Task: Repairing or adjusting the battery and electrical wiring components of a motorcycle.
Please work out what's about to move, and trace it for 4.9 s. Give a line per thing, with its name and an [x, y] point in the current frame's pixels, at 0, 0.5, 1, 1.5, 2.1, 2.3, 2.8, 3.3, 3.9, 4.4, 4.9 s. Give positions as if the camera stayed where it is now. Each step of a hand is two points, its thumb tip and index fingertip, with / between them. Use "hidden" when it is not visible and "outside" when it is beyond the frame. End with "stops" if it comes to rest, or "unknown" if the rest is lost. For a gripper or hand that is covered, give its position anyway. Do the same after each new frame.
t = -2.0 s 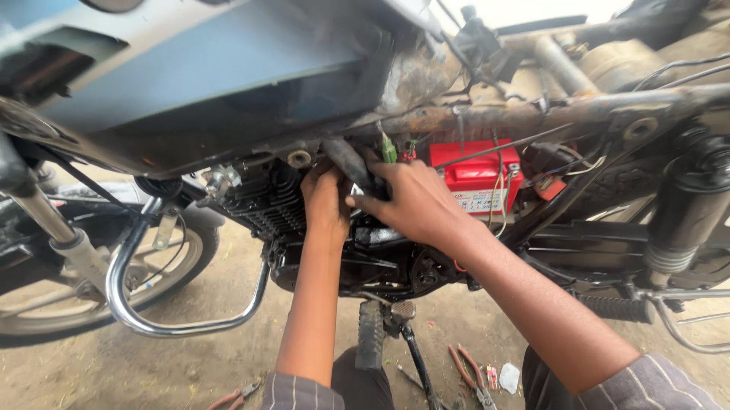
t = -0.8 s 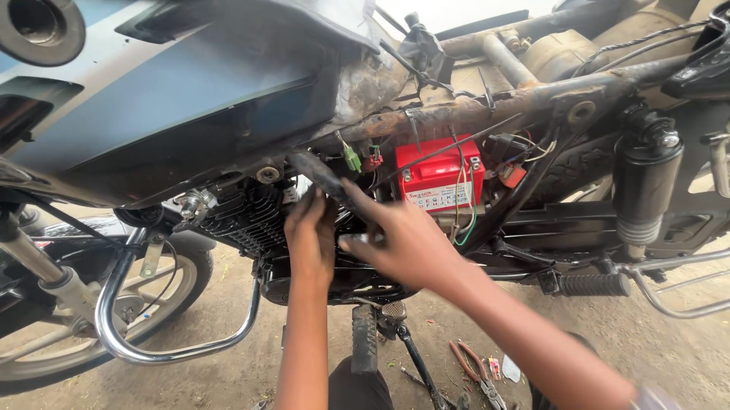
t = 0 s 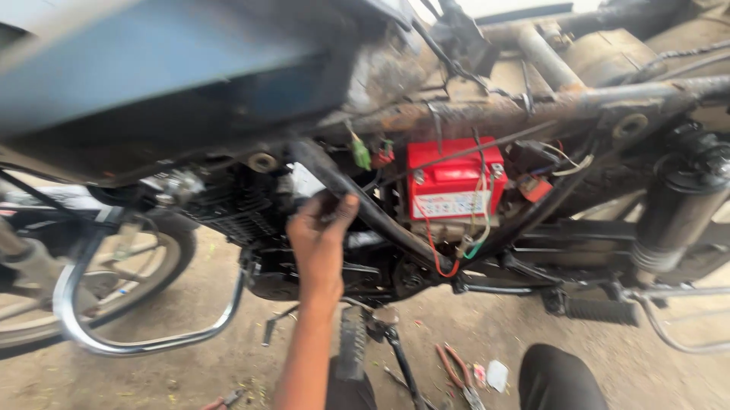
white wire connector: hidden hidden hidden hidden hidden hidden hidden [566, 209] hidden hidden [507, 142]
left hand: [354, 199]/[350, 190] [392, 224]/[363, 213] [437, 232]/[427, 230] [531, 223]/[530, 199] [527, 205]/[531, 194] [529, 207]/[534, 193] [557, 189]/[544, 188] [585, 189]/[596, 191] [574, 187]/[571, 175] [565, 175]/[591, 149] [542, 165]/[547, 153]

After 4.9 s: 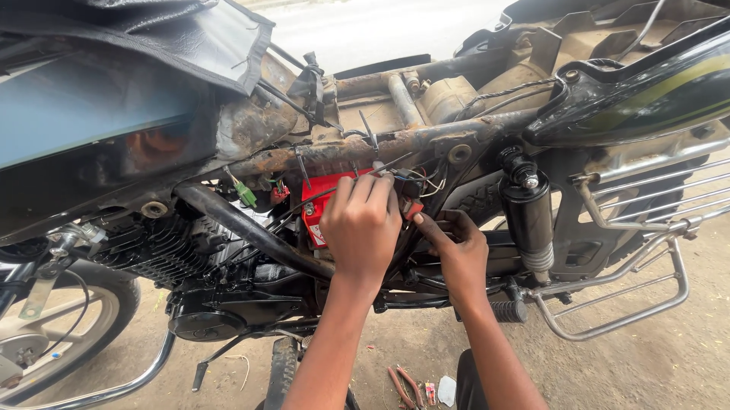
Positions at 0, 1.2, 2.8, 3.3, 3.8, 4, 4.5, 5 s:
white wire connector: [380, 169] hidden [364, 167] stops
right hand: [418, 217]/[428, 221] [417, 220]/[427, 223] [413, 220]/[416, 218] [420, 215]/[421, 210] [419, 216]/[425, 214] [413, 219]/[422, 216] [414, 230]/[432, 224] [396, 207]/[402, 180]

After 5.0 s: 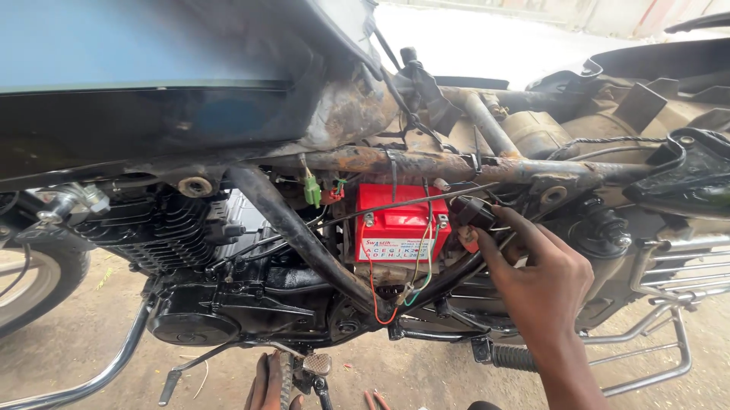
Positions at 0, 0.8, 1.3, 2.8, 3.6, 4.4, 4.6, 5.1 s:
right hand: [485, 236]/[501, 208] [484, 220]/[497, 205] [483, 225]/[491, 213] [392, 287]/[396, 288] [383, 316]/[388, 315] [357, 318]/[359, 306] [358, 322]/[358, 306] [364, 321]/[358, 306]

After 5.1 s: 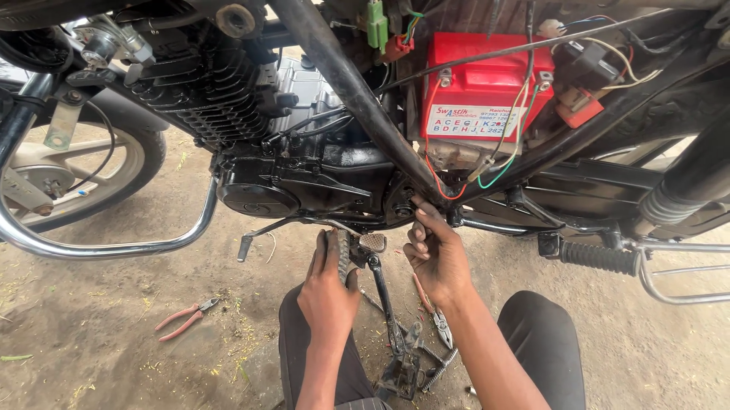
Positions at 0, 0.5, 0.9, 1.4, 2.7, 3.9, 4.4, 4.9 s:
left hand: [350, 276]/[330, 234] [352, 276]/[332, 235] [351, 275]/[334, 234] [349, 271]/[335, 232] [352, 259]/[339, 228] [297, 206]/[288, 186] [283, 169]/[283, 159] [288, 176]/[288, 168]
right hand: [421, 214]/[415, 199] [414, 213]/[397, 220] [419, 251]/[409, 257] [446, 322]/[448, 318] [439, 340]/[456, 336] [412, 340]/[413, 335] unknown

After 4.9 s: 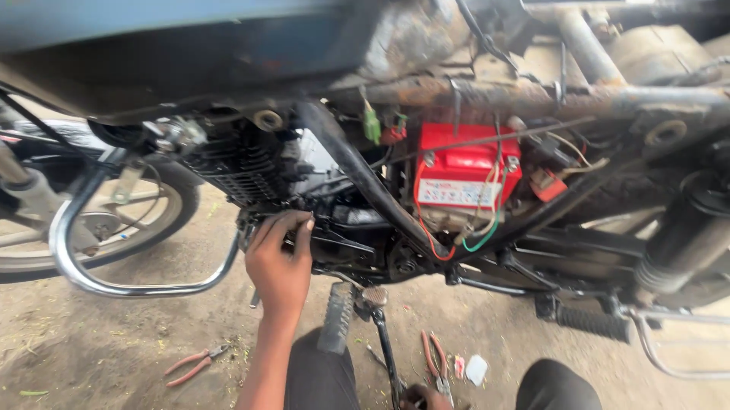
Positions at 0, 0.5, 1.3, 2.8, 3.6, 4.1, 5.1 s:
metal battery holder bracket: hidden hidden outside [527, 387] outside [525, 376] [478, 266]
left hand: [307, 227]/[307, 220] [340, 318]/[340, 306] [363, 307]/[362, 288] [364, 286]/[365, 276] [367, 290]/[369, 281] [365, 297]/[372, 282] [412, 251]/[410, 242]
right hand: [404, 404]/[407, 399] [407, 407]/[408, 403] [426, 406]/[432, 405] [507, 392]/outside outside [491, 365]/[516, 323] [571, 313]/[595, 267]

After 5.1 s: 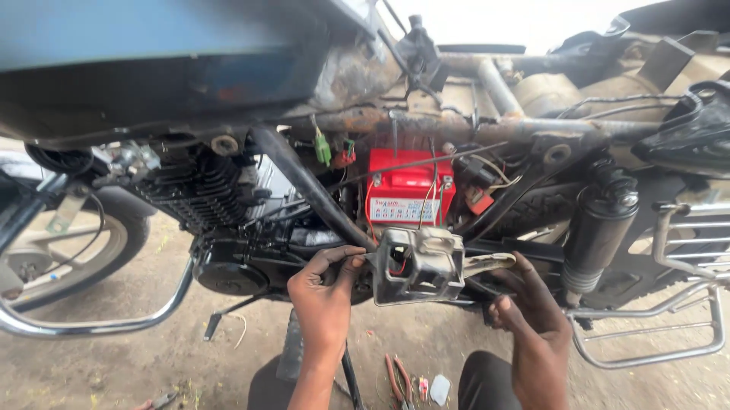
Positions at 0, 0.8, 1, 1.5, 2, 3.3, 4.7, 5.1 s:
metal battery holder bracket: [419, 265] [422, 215] [421, 216] [417, 225] [412, 221] [412, 223] [401, 205] [401, 205]
left hand: [361, 258]/[359, 250] [354, 216]/[357, 205] [353, 216]/[354, 205] [363, 221]/[350, 207] [356, 221]/[354, 201] [347, 220]/[353, 202] [349, 218]/[346, 195] [350, 217]/[348, 195]
right hand: [499, 299]/[515, 259] [516, 216]/[523, 209] [514, 214]/[522, 207] [512, 222]/[521, 213] [510, 225]/[516, 216] [516, 222]/[522, 215] [491, 214]/[499, 209] [493, 212]/[504, 203]

